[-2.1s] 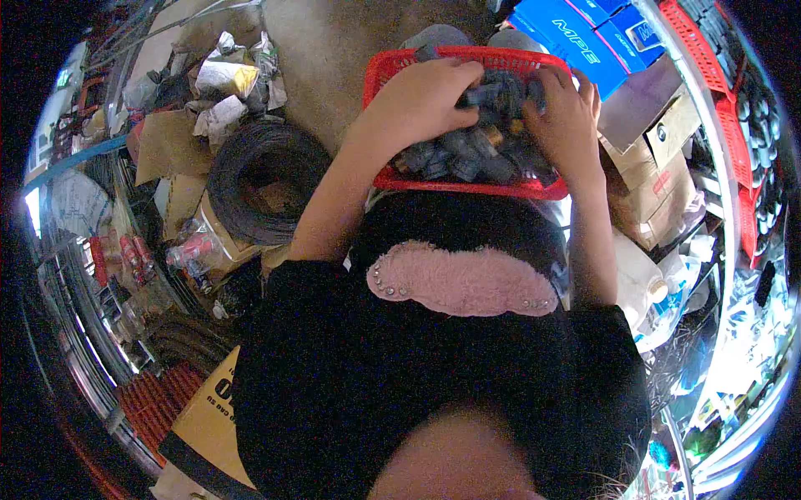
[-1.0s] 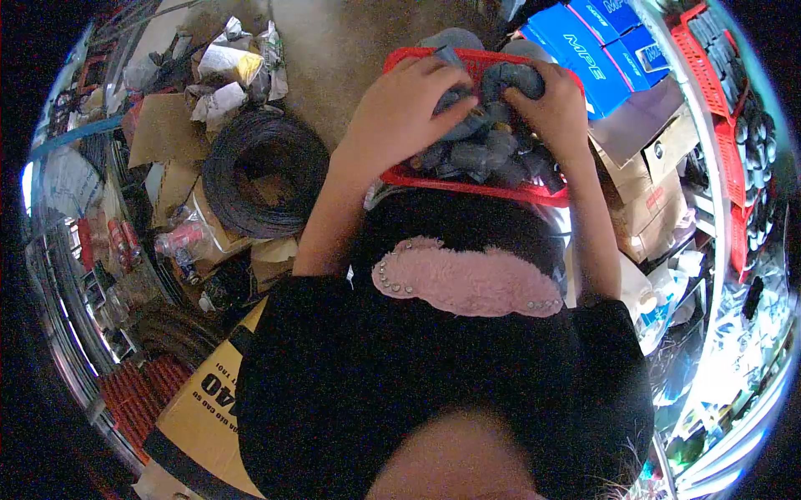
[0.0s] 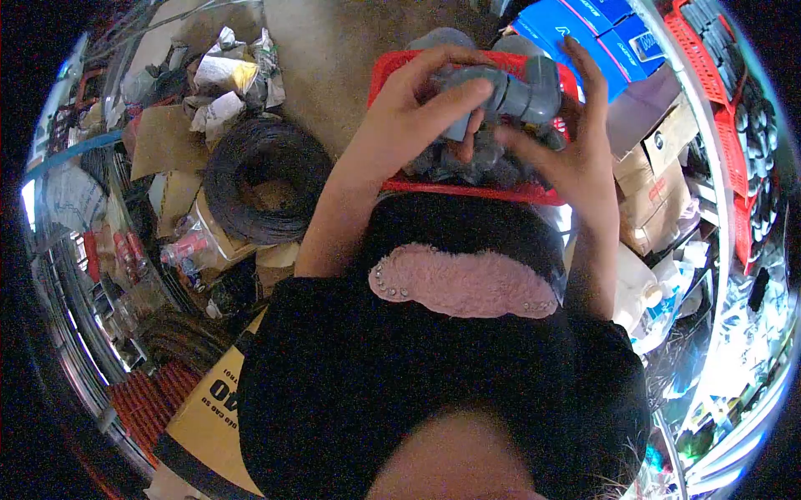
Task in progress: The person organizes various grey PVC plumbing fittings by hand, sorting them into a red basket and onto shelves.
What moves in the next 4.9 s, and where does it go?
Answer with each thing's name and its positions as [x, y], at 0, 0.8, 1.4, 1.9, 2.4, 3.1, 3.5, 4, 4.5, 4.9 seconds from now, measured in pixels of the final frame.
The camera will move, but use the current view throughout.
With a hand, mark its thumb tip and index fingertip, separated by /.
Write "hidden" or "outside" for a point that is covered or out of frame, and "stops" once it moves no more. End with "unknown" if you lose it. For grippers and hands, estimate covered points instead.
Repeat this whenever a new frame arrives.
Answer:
grey PVC elbow with threaded socket: [473, 90] [458, 111] [463, 130] [465, 129] [474, 93] [516, 115] [518, 93] [537, 105] [582, 153] [622, 178]
grey PVC elbow with brass thread: [536, 95] [517, 137] [521, 149] [525, 144] [536, 129] [572, 132] [578, 117] [578, 127] [616, 180] [646, 201]
left hand: [488, 90]/[492, 74] [477, 123]/[476, 95] [447, 138]/[463, 77] [454, 122]/[462, 63] [469, 107]/[479, 57] [529, 120]/[533, 91] [518, 68]/[521, 89] [561, 87]/[527, 81] [611, 131]/[586, 123] [610, 185]/[634, 161]
right hand: [516, 123]/[546, 53] [524, 130]/[509, 112] [512, 169]/[517, 122] [511, 163]/[517, 117] [523, 152]/[531, 106] [565, 149]/[565, 113] [579, 127]/[575, 99] [579, 144]/[583, 113] [616, 189]/[628, 169] [637, 206]/[657, 186]

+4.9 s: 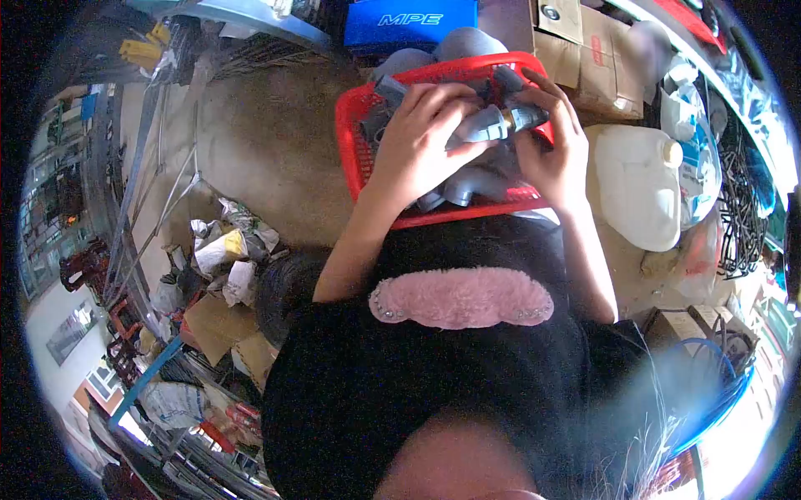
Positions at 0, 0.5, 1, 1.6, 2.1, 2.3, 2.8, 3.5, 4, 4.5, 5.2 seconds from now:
grey PVC elbow with threaded socket: [482, 125] [428, 123] [411, 139] [370, 127] hidden hidden hidden hidden hidden hidden hidden
grey PVC elbow with brass thread: [527, 116] [495, 116] [480, 113] [473, 80] [464, 95] [457, 92] [460, 98] [466, 89] stops
grey PVC elbow with threaded socket: hidden hidden hidden hidden hidden hidden hidden hidden hidden [431, 192] [396, 200]
left hand: [481, 140]/[474, 100] [428, 117]/[439, 117] [425, 160]/[415, 121] [390, 139]/[378, 110] [421, 168]/[422, 156] [428, 166]/[429, 153] [443, 154]/[442, 139] [444, 174]/[435, 150] [433, 189]/[433, 167] [430, 214]/[420, 177] [409, 247]/[370, 162]
right hand: [528, 128]/[522, 92] [490, 137]/[480, 106] [461, 141]/[451, 106] [453, 112]/[457, 78] [439, 107]/[444, 77] [458, 94]/[460, 61] [455, 113]/[460, 90] [498, 115]/[491, 99] [498, 117]/[485, 105] [476, 146]/[465, 129] [440, 169]/[441, 171]

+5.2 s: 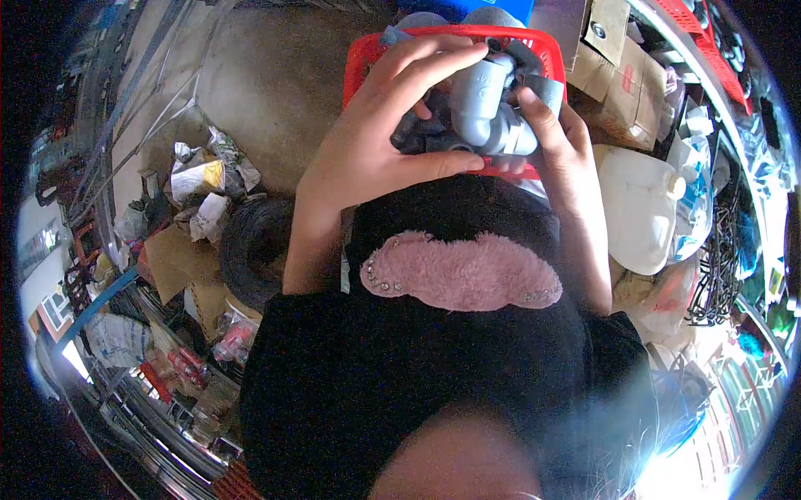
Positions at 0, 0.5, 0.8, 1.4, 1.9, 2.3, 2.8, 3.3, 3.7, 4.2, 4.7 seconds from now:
grey PVC elbow with threaded socket: [478, 100] [478, 134] [474, 92] [468, 117] [468, 159] [463, 146] [448, 133] [479, 92] [465, 144] [461, 163] [463, 133]
grey PVC elbow with brass thread: [533, 112] [546, 102] [535, 101] [554, 124] [547, 178] [526, 149] [512, 162] [519, 153] [523, 167] [544, 142] [539, 146]
left hand: [467, 163]/[472, 50] [452, 124]/[453, 164] [439, 117]/[482, 128] [481, 137]/[468, 94] [471, 143]/[478, 130] [464, 191]/[493, 126] [479, 122]/[473, 127] [467, 148]/[481, 82] [452, 150]/[461, 95] [481, 146]/[494, 116] [493, 136]/[473, 88]
right hand: [527, 89]/[510, 102] [533, 80]/[517, 78] [520, 83]/[505, 86] [516, 143]/[529, 99] [513, 195]/[528, 168] [509, 170]/[521, 152] [512, 189]/[492, 162] [520, 171]/[511, 119] [515, 182]/[505, 129] [516, 181]/[497, 163] [522, 158]/[508, 136]

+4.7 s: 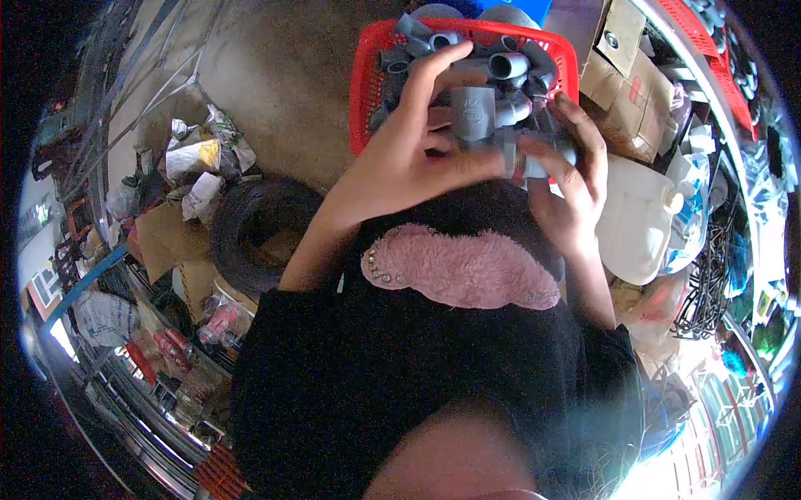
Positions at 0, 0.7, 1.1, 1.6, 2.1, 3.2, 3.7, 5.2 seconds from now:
grey PVC elbow with threaded socket: [478, 132] [487, 144] [513, 173] [478, 136] [495, 92] hidden hidden hidden
grey PVC elbow with brass thread: [551, 152] [563, 134] [576, 141] [543, 139] [571, 109] hidden hidden hidden
left hand: [510, 139]/[491, 88] [492, 129]/[503, 126] [491, 243]/[513, 136] [492, 197]/[520, 105] [486, 115]/[478, 98] [384, 122]/[408, 103] [380, 64]/[373, 43] [432, 90]/[405, 34]
right hand: [532, 162]/[522, 139] [530, 148]/[524, 138] [537, 153]/[545, 147] [515, 162]/[516, 142] [556, 117]/[585, 80] [388, 80]/[385, 58] [411, 92]/[419, 69] [453, 87]/[468, 52]

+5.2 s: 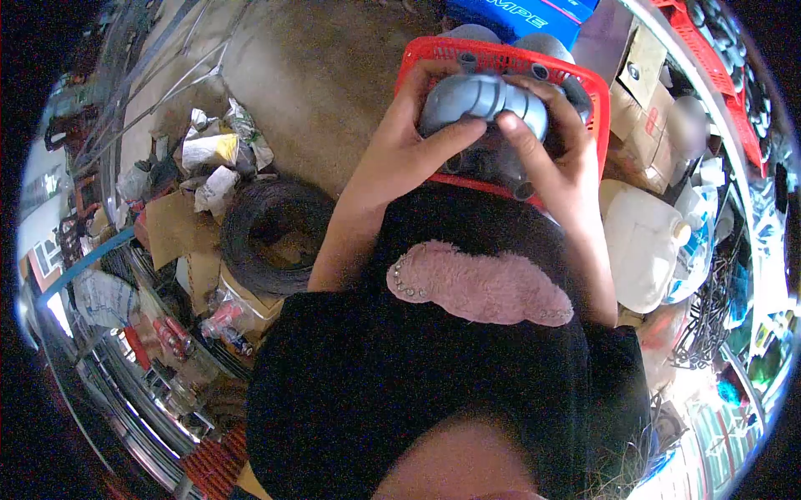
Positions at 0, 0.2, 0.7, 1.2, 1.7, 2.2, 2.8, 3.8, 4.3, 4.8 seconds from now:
grey PVC elbow with threaded socket: [458, 100] [484, 100] [487, 136] [492, 142] [497, 114] [477, 176] [502, 110] [489, 134] [479, 135] [441, 113]
grey PVC elbow with brass thread: [526, 110] [549, 114] [551, 155] [557, 150] [555, 147] [542, 185] [556, 158] [555, 165] [559, 150] [558, 147]
left hand: [480, 121]/[458, 61] [499, 143]/[480, 57] [468, 97]/[477, 103] [462, 106]/[465, 90] [478, 146]/[502, 137] [475, 118]/[485, 183] [466, 133]/[504, 125] [478, 137]/[491, 116] [450, 121]/[462, 139] [432, 97]/[417, 83]
right hand: [501, 121]/[515, 86] [517, 122]/[538, 84] [521, 170]/[537, 129] [527, 164]/[542, 123] [525, 161]/[547, 121] [521, 207]/[534, 178] [533, 174]/[548, 147] [527, 184]/[547, 154] [539, 170]/[554, 149] [546, 160]/[560, 133]

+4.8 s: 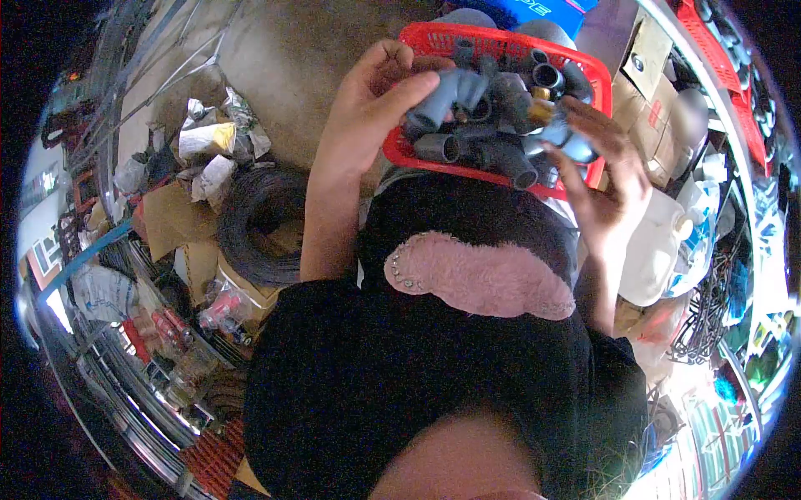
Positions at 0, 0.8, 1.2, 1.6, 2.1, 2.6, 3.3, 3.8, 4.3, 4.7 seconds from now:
grey PVC elbow with brass thread: [566, 132] [570, 116] hidden hidden hidden hidden hidden hidden hidden hidden
joined pair of grey PVC elbows: hidden hidden hidden hidden [427, 99] [479, 113] [495, 112] [501, 108] [492, 117] [514, 104]
left hand: [433, 79]/[418, 64] [418, 102]/[418, 76] [404, 104]/[411, 78] [412, 109]/[410, 92] [385, 77]/[388, 61] [418, 75]/[431, 93] [434, 78]/[484, 52] [435, 88]/[472, 68] [414, 70]/[466, 69] [415, 95]/[500, 77]
right hand: [552, 146]/[568, 118] [568, 123]/[593, 96] [500, 145]/[509, 110] [446, 171]/[447, 137] [456, 137]/[476, 89] [504, 122]/[486, 113] [517, 122]/[508, 112] [536, 112]/[509, 117] [520, 120]/[507, 117] [540, 106]/[527, 99]

